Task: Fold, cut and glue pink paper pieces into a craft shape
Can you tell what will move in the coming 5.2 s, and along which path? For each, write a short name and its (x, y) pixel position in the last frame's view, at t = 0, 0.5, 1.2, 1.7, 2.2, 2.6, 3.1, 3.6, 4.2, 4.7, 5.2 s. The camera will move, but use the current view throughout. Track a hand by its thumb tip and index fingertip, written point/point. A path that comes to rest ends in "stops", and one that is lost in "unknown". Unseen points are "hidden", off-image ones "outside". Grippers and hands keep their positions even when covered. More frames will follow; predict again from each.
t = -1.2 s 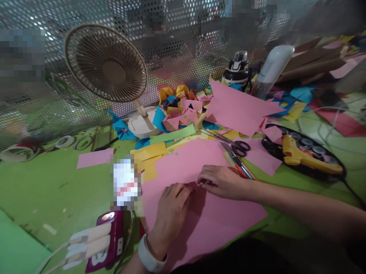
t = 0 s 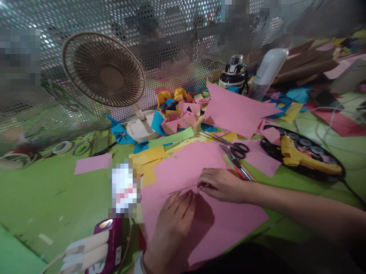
left hand: (190, 210)/(199, 199) (191, 215)/(199, 197) (200, 220)/(197, 198) (200, 225)/(195, 201) (204, 230)/(196, 200) (205, 229)/(198, 199) (207, 232)/(199, 197) (205, 228)/(199, 197) (204, 227)/(199, 201) stops
right hand: (203, 188)/(200, 189) (203, 188)/(199, 189) (203, 188)/(200, 189) (203, 189)/(201, 192) (203, 190)/(200, 193) (206, 191)/(200, 193) (207, 194)/(201, 191) (209, 192)/(202, 191) (208, 200)/(201, 199) (206, 200)/(201, 198) (204, 199)/(201, 197)

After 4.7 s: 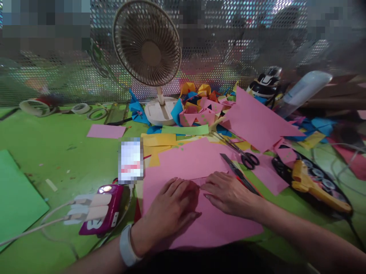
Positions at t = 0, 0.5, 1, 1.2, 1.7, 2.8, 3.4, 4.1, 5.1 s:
narrow folded pink paper strip: (199, 180) (198, 182) (198, 186) (198, 187) (191, 185) (198, 185) (194, 183) (208, 178) (202, 177)
left hand: (198, 215)/(198, 194) (200, 216)/(197, 195) (201, 220)/(199, 194) (200, 223)/(198, 196) (192, 227)/(191, 198) (202, 193)/(190, 207) (187, 197)/(179, 210) (204, 209)/(207, 182) (195, 189)/(202, 184)
right hand: (208, 195)/(202, 191) (206, 193)/(203, 190) (204, 189)/(202, 187) (204, 190)/(202, 188) (199, 190)/(202, 186) (206, 192)/(202, 187) (208, 191)/(202, 187) (238, 188)/(234, 189) (214, 188)/(207, 187)

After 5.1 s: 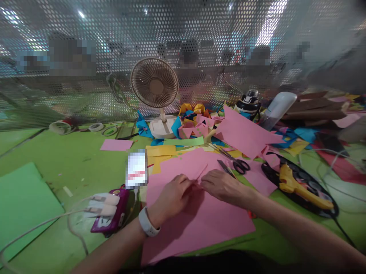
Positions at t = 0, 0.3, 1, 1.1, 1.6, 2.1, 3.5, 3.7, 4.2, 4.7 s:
left hand: (192, 190)/(198, 187) (190, 190)/(197, 185) (190, 193)/(196, 187) (191, 193)/(196, 188) (194, 190)/(196, 188) (194, 188)/(197, 185) (202, 204)/(204, 182) stops
right hand: (209, 189)/(203, 189) (208, 186)/(203, 186) (208, 187)/(201, 187) (207, 188)/(201, 187) (205, 187)/(205, 189) (207, 183)/(201, 183) (205, 176)/(207, 178) stops

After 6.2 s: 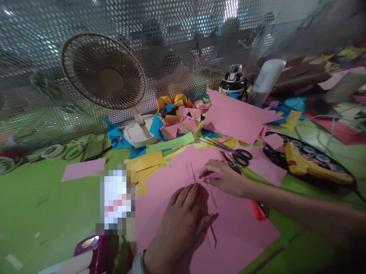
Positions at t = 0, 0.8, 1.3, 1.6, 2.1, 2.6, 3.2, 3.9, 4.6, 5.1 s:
left hand: (214, 218)/(207, 191) (213, 219)/(208, 193) (213, 220)/(210, 195) (201, 189)/(194, 195) (214, 187)/(200, 205) (209, 189)/(201, 209) (208, 192)/(200, 206) (205, 194)/(200, 208) (188, 211)/(193, 203) (201, 213)/(200, 205)
right hand: (206, 180)/(201, 178) (207, 181)/(201, 177) (206, 181)/(201, 176) (207, 182)/(202, 177) (208, 181)/(203, 176) (207, 181)/(202, 176) (207, 181)/(202, 177) (208, 180)/(202, 177) (217, 206)/(217, 207) (211, 183)/(205, 176)

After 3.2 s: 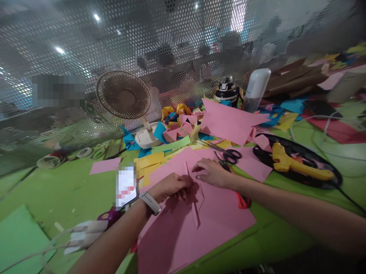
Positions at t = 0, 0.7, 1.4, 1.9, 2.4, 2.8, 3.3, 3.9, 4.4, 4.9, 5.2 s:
narrow folded pink paper strip: (193, 184) (193, 184) (189, 187) (189, 181) (191, 186) (188, 187) (189, 189) (187, 188) (190, 190) (195, 191) (193, 191)
left hand: (196, 184)/(188, 195) (193, 184)/(187, 196) (179, 198)/(184, 192) (188, 200)/(189, 194) (186, 199)/(187, 197) (182, 199)/(186, 196) (183, 201)/(185, 201) (184, 201)/(185, 200) (185, 205)/(188, 203) (189, 201)/(192, 197) (190, 200)/(192, 196)
right hand: (198, 176)/(194, 173) (198, 175)/(194, 173) (199, 193)/(200, 195) (199, 177)/(195, 172) (200, 180)/(202, 183) (199, 182)/(202, 186) (200, 185)/(202, 188) (196, 190)/(205, 190) (192, 190)/(197, 189) (200, 194)/(197, 187) (201, 192)/(197, 187)

